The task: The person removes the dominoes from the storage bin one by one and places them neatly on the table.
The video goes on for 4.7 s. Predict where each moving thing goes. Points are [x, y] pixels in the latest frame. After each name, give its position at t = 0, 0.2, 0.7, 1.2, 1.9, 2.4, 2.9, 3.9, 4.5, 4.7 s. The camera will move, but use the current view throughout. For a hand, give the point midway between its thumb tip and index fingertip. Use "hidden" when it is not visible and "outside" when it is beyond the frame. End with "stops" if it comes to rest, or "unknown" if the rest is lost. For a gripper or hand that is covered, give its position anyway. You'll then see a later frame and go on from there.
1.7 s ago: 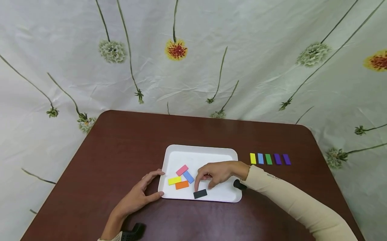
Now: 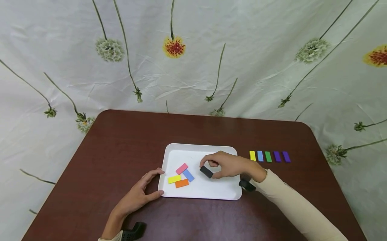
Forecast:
black domino: [206, 172] [218, 165] [251, 168] [254, 173] stops
right hand: [199, 173] [210, 167] [241, 168] [246, 173] [247, 173] [244, 168] [222, 160] [181, 175] [183, 178] [184, 177]

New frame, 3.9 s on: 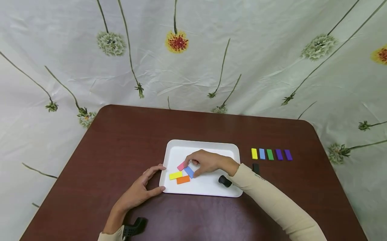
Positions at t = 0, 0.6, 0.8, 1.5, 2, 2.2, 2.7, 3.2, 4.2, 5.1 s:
light blue domino: [189, 172] [192, 175] [192, 174] [210, 160] [242, 158] [254, 160] [266, 167] stops
right hand: [182, 172] [184, 175] [185, 174] [204, 161] [233, 159] [245, 162] [256, 168] [256, 169] [256, 169] [224, 157]

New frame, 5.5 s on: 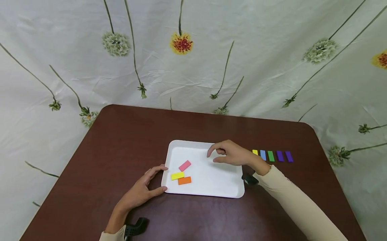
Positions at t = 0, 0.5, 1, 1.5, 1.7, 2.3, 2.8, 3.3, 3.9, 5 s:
pink domino: [185, 165] [185, 165] [185, 166] [185, 165] [185, 165] [197, 158] [245, 151] [273, 164] [275, 169] [275, 169]
right hand: [203, 159] [182, 160] [177, 164] [178, 166] [178, 166] [189, 157] [234, 152] [263, 164] [265, 169] [263, 162]

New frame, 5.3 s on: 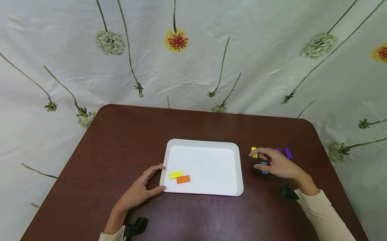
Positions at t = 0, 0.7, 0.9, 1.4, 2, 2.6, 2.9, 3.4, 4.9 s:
orange domino: [183, 179] [183, 179] [183, 179] [183, 179] [181, 181] [183, 182] [184, 179] [198, 169] [280, 167]
right hand: [245, 161] [205, 161] [197, 164] [180, 173] [174, 178] [176, 180] [178, 178] [192, 168] [272, 168]

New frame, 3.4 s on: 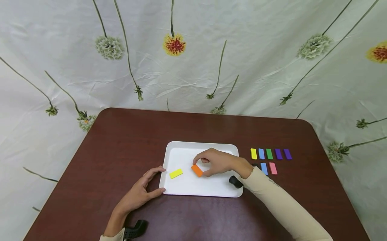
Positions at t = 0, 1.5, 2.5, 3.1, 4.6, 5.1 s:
orange domino: [197, 171] [279, 168] [282, 168] stops
right hand: [191, 170] [271, 168] [274, 169] [274, 167] [175, 166] [170, 169]

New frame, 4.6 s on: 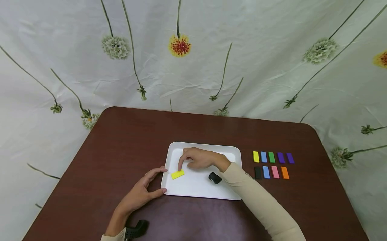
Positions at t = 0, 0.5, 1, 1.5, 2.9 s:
yellow domino: [178, 175] [178, 174] [182, 176] [195, 177] [276, 163]
right hand: [178, 166] [172, 170] [175, 174] [186, 170] [263, 163]

